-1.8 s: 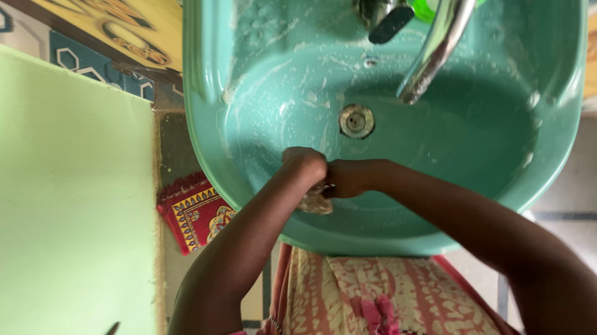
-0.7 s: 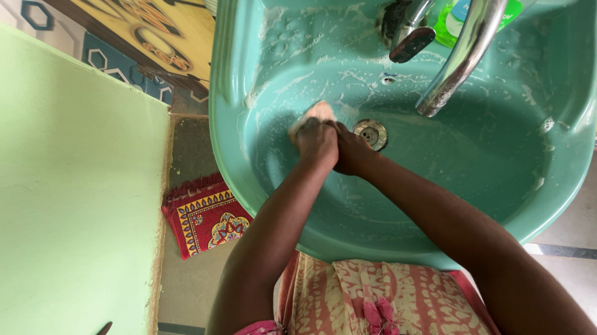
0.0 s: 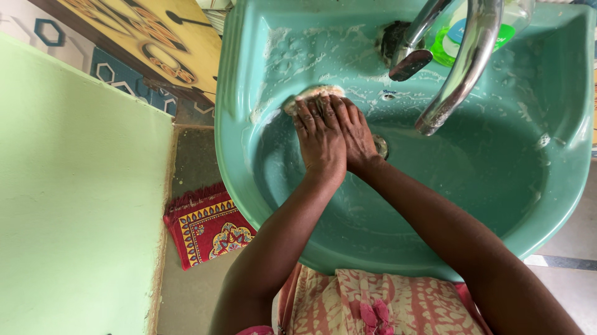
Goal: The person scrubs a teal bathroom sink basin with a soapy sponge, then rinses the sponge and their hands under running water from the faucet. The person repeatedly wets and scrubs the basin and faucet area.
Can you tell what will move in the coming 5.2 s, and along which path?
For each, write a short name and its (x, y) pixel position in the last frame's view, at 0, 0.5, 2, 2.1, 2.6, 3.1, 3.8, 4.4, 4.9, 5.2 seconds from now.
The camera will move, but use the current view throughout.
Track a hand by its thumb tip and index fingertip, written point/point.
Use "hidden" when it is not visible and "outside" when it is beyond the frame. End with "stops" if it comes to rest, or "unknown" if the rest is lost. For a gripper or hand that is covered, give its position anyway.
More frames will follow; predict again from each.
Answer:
peach-colored scrub sponge: (313, 100) (304, 92) (335, 167) (330, 163) (338, 119) (357, 138) outside outside (470, 57) (454, 84)
left hand: (333, 134)/(322, 98) (313, 119)/(301, 88) (329, 170)/(326, 162) (339, 164)/(331, 157) (328, 119)/(324, 110) (346, 133)/(350, 126) (481, 11)/outside (509, 23)/outside (463, 104)/(480, 75) (454, 118)/(458, 98)
right hand: (320, 138)/(323, 101) (312, 128)/(310, 98) (423, 119)/(425, 106) (427, 113)/(429, 103) (435, 105)/(441, 94) (427, 108)/(433, 99) (423, 109)/(430, 101) (558, 47)/(564, 37) (518, 69)/(523, 55) (498, 79)/(504, 65)

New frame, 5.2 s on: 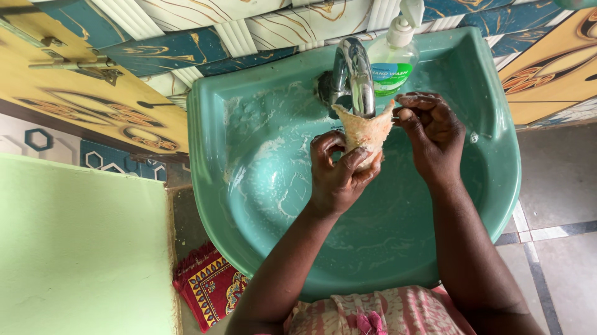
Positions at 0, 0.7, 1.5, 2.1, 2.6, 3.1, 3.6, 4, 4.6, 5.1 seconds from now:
peach-colored scrub sponge: (365, 131) (355, 50) (348, 38) (347, 72) (362, 37) (362, 89) (370, 72) (354, 43) (337, 75) (325, 99)
left hand: (378, 155)/(367, 146) (363, 23)/(348, 36) (352, 64)/(349, 19) (349, 84)/(349, 56) (359, 63)/(366, 26) (374, 113)/(388, 111) (356, 63)/(375, 48) (349, 69)/(353, 38) (341, 88)/(340, 69) (316, 117)/(325, 106)
right hand: (404, 114)/(405, 102) (384, 121)/(385, 111) (369, 14)/(367, 6) outside/(355, 30) (441, 7)/(403, 23) (458, 48)/(426, 60) (422, 82)/(399, 88) (385, 107)/(372, 106) (385, 114)/(376, 114) (380, 118)/(370, 117)

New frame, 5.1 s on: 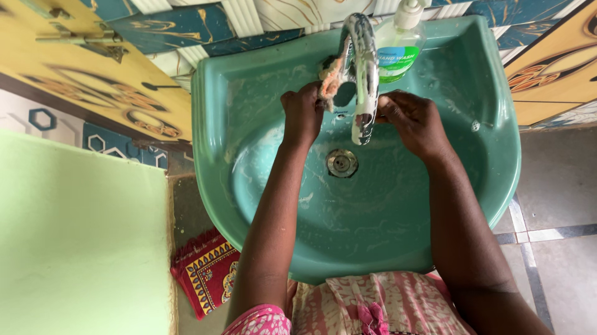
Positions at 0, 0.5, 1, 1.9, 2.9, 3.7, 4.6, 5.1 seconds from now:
peach-colored scrub sponge: (329, 83) (312, 119) (280, 133) (226, 105) (281, 78) (284, 111) (289, 171) (286, 166)
chrome faucet lever handle: (344, 94) (344, 94) (344, 94) (344, 94) (344, 94) (344, 94) (333, 162) (338, 151)
left hand: (319, 101)/(328, 90) (308, 122)/(308, 107) (283, 128)/(275, 124) (251, 105)/(240, 90) (294, 91)/(298, 84) (301, 118)/(296, 108) (301, 164)/(295, 157) (330, 105)/(329, 97)
right hand: (384, 102)/(374, 102) (388, 100)/(378, 103) (385, 104)/(378, 105) (392, 105)/(388, 104) (379, 123)/(376, 113) (414, 94)/(413, 91) (334, 170)/(332, 163) (375, 138)/(371, 124)

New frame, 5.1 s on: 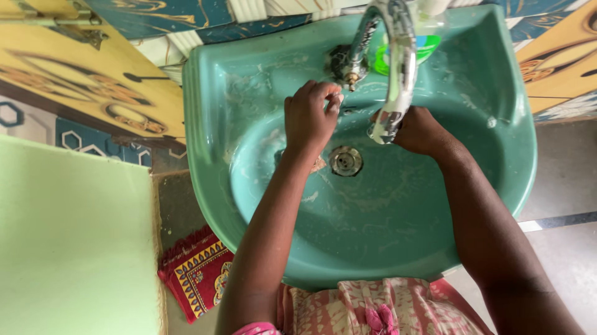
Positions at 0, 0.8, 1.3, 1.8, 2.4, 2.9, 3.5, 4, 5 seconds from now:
chrome faucet lever handle: (343, 149) (357, 121) (356, 124) (354, 115) (357, 116) (361, 101) (360, 100) (361, 94) (362, 94)
left hand: (337, 101)/(337, 94) (362, 124)/(365, 119) (355, 141)/(362, 112) (350, 130)/(354, 102) (357, 120)/(352, 112) (362, 124)/(352, 91) (350, 102)/(347, 85) (356, 103)/(354, 86) (351, 107)/(346, 85)
right hand: (381, 135)/(377, 121) (356, 136)/(360, 107) (383, 120)/(379, 110) (372, 128)/(375, 110) (378, 121)/(380, 112) (389, 110)/(384, 99) (374, 111)/(382, 104) (386, 107)/(387, 91) (379, 101)/(377, 92)

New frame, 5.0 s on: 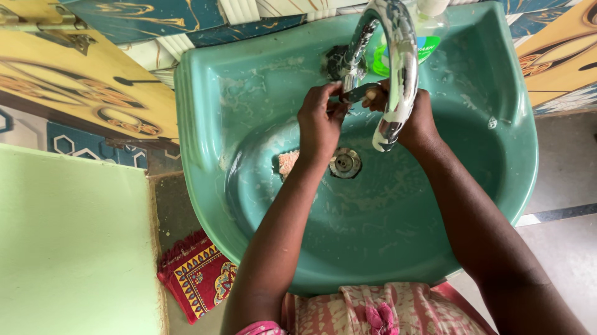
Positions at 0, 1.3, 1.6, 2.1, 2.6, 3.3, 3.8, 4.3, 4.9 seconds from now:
peach-colored scrub sponge: (290, 164) (290, 164) (290, 164) (290, 164) (290, 164) (290, 164) (290, 164) (316, 172) (372, 173)
chrome faucet lever handle: (357, 91) (354, 87) (355, 83) (350, 87) (344, 88) stops
left hand: (346, 105)/(340, 82) (339, 92)/(341, 78) (345, 95)/(339, 87) (347, 107)/(340, 117) (382, 157)/(383, 163) (379, 147)/(377, 138) (372, 150)/(372, 140) (300, 148)/(300, 148) (354, 173)/(347, 161)
right hand: (374, 98)/(373, 89) (363, 90)/(372, 90) (358, 85)/(368, 81) (353, 89)/(358, 72) (351, 142)/(359, 142) (344, 147)/(357, 145) (355, 146)/(367, 146) (344, 157)/(345, 150) (366, 162)/(362, 146)

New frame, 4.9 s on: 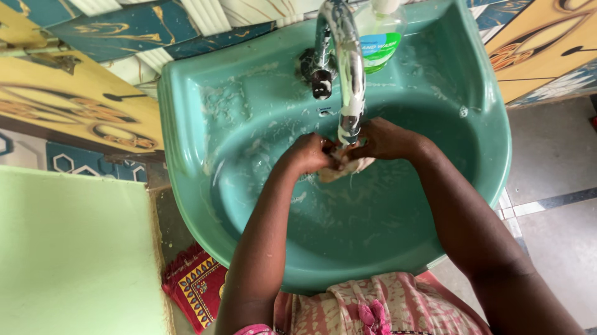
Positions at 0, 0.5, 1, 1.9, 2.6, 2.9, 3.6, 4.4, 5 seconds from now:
peach-colored scrub sponge: (345, 165) (416, 78) (395, 83) stops
left hand: (339, 168)/(332, 157) (355, 136)/(359, 141) (339, 130)/(342, 138) (295, 122)/(310, 121) (295, 109)/(310, 110) (294, 108)/(309, 108) (357, 116)/(374, 120) (298, 123)/(311, 123) (295, 118)/(308, 119)
right hand: (348, 156)/(344, 141) (441, 67)/(449, 49) (343, 149)/(344, 146) (351, 109)/(329, 107) (370, 93)/(355, 99) (366, 91)/(346, 93) (414, 100)/(402, 106) (354, 106)/(334, 108) (359, 99)/(334, 101)

